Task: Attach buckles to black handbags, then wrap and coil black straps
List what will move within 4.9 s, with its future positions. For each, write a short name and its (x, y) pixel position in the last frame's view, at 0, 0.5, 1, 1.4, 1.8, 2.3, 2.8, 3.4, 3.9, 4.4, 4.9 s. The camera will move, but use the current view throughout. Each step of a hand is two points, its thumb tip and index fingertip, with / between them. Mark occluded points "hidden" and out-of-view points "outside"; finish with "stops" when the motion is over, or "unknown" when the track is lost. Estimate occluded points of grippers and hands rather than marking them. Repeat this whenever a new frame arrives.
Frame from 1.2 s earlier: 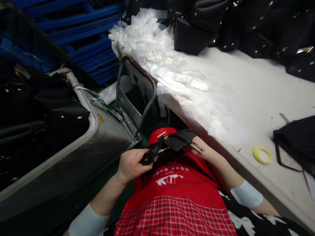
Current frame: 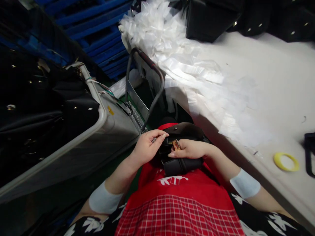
black handbag with gold buckle: (182, 149) (182, 146) (180, 146) (182, 146) (181, 146) (182, 146) (172, 143) (175, 145) stops
left hand: (165, 136)/(168, 137) (173, 143)/(170, 142) (171, 144)/(171, 140) (173, 145)/(174, 144) (172, 146)/(172, 146) (173, 140)/(174, 141) (172, 136)/(173, 140) (166, 138)/(167, 141) (167, 132)/(169, 134) (174, 141)/(173, 141) (174, 140)/(172, 140)
right hand: (170, 158)/(179, 158) (169, 152)/(178, 155) (171, 146)/(173, 151) (177, 145)/(178, 150) (176, 145)/(178, 151) (174, 140)/(176, 144) (181, 134)/(180, 136) (173, 136)/(175, 140) (170, 143)/(170, 150) (170, 147)/(171, 151) (171, 144)/(175, 148)

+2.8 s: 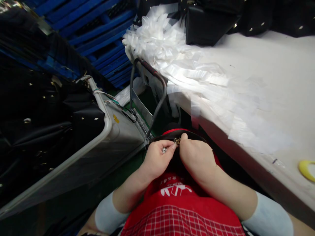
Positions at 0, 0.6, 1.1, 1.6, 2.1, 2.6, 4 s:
black handbag with gold buckle: (177, 152) (181, 154) (184, 156) (182, 157) (183, 156) (183, 156) (185, 153)
left hand: (177, 145)/(179, 148) (171, 146)/(173, 150) (171, 141)/(174, 142) (180, 150)/(179, 149) (179, 149)/(177, 149) (177, 149)/(176, 151) (175, 148)/(175, 148)
right hand: (186, 141)/(185, 144) (178, 144)/(181, 148) (175, 152)/(176, 160) (175, 156)/(177, 161) (176, 153)/(181, 158) (177, 152)/(179, 152) (180, 149)/(180, 148)

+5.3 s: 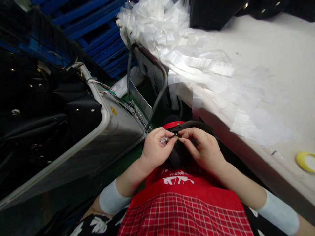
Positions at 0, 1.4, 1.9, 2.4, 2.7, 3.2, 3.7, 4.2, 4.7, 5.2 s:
black handbag with gold buckle: (185, 147) (180, 143) (181, 143) (181, 141) (181, 142) (183, 144) (180, 142) stops
left hand: (174, 137)/(173, 139) (171, 131)/(169, 136) (171, 128)/(170, 136) stops
right hand: (182, 140)/(182, 140) (182, 136)/(181, 137) (180, 141)/(176, 136) (181, 141)/(176, 136) (180, 141)/(176, 137) (179, 142)/(177, 138) (180, 139)/(181, 140) (182, 133)/(181, 133) (184, 132)/(180, 130) (177, 137)/(175, 137)

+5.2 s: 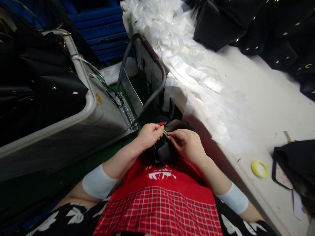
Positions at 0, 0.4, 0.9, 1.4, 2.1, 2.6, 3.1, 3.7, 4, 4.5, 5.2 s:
black handbag with gold buckle: (170, 143) (169, 143) (171, 143) (168, 144) (172, 144) (172, 145) (172, 143) (173, 145) (174, 150) (170, 146) (168, 145)
left hand: (165, 127)/(162, 137) (164, 127)/(161, 137) (165, 129)/(161, 138) (168, 137)/(164, 139) (168, 132)/(162, 139) (168, 136)/(162, 141) (151, 118)/(153, 123) (146, 132)/(145, 137) (155, 143)/(142, 142) (148, 137)/(136, 138) (145, 133)/(135, 137)
right hand: (169, 137)/(167, 137) (170, 137)/(167, 137) (170, 133)/(168, 133) (168, 135)/(166, 135) (167, 138)/(164, 139) (169, 136)/(169, 136) (164, 143)/(167, 143) (174, 173)/(175, 168) (175, 160)/(177, 180) (148, 145)/(150, 143) (152, 138)/(156, 143)

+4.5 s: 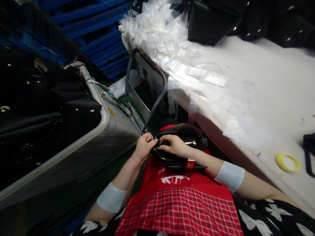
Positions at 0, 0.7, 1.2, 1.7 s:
left hand: (157, 140)/(147, 142) (154, 137)/(145, 142) (155, 138)/(153, 145) (152, 136)/(146, 143)
right hand: (158, 148)/(160, 145) (161, 141)/(166, 145) (162, 147)/(166, 148) (157, 148)/(154, 146)

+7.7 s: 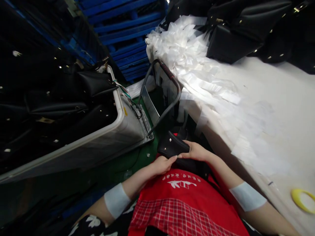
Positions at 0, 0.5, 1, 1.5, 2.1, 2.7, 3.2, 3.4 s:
black handbag with metal studs: (181, 156) (174, 150) (175, 151) (180, 153) (179, 149) (173, 145) stops
right hand: (178, 156)/(178, 142) (174, 157)/(175, 146) (174, 156)/(175, 146) (179, 147)/(177, 145) (199, 148)/(197, 149) (190, 146)/(189, 153) (188, 149)/(187, 157) (189, 149)/(188, 157)

